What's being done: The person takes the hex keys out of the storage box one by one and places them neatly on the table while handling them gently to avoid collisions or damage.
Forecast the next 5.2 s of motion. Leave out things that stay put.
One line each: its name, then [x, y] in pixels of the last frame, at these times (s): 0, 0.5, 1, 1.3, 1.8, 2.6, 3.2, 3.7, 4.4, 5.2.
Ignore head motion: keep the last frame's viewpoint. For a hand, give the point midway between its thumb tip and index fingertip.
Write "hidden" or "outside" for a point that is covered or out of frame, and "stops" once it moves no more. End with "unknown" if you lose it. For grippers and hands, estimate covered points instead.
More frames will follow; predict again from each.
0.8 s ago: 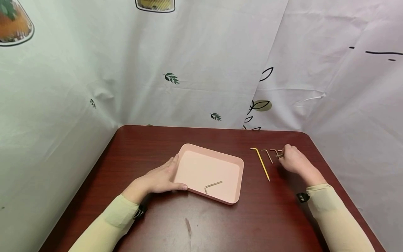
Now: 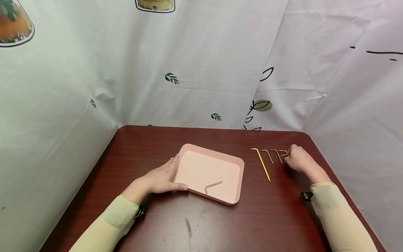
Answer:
silver hex key: [287, 155] [291, 154] [295, 154] stops
right hand: [290, 158] [292, 157] [295, 157] [296, 156] [297, 155] [298, 155] [298, 155] [298, 156] [298, 154] [298, 151]

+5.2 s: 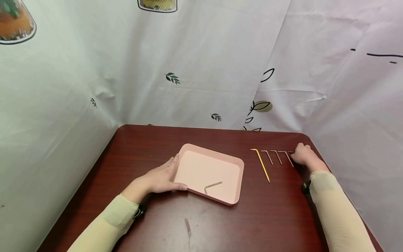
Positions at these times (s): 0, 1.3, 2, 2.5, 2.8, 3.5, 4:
right hand: [298, 152] [299, 153] [292, 151] [285, 151] [282, 151] [273, 152] [266, 153]

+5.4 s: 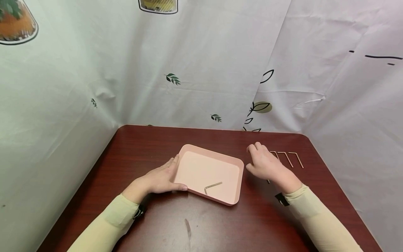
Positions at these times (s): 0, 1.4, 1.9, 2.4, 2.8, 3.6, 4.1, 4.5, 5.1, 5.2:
right hand: [250, 159] [233, 168] [228, 172] [223, 175] [220, 178] [217, 182] [217, 186] [216, 189] [213, 190] [213, 190]

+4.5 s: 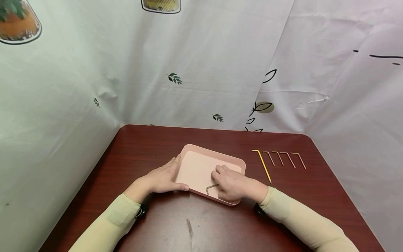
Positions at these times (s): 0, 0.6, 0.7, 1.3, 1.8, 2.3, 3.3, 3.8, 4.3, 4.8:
right hand: [218, 189] [215, 190] [214, 190] [211, 190] [209, 191] [205, 192] [205, 191] [206, 191] [207, 190] [209, 189]

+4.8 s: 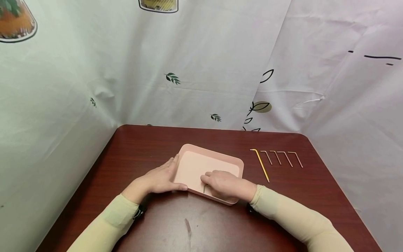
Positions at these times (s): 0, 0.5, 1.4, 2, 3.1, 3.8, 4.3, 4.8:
silver hex key: [206, 185] [209, 183] [215, 179] [219, 176] [226, 172] [231, 171] [235, 170] [239, 168]
right hand: [207, 188] [211, 187] [219, 182] [222, 179] [228, 176] [232, 176] [236, 174] [239, 172]

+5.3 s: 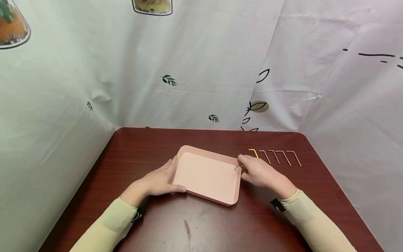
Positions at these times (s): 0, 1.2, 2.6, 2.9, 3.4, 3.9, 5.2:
silver hex key: [241, 167] [253, 162] [271, 159] [275, 158] [278, 157] [282, 157] [292, 157]
right hand: [242, 171] [257, 169] [272, 164] [276, 162] [280, 162] [283, 161] [293, 161]

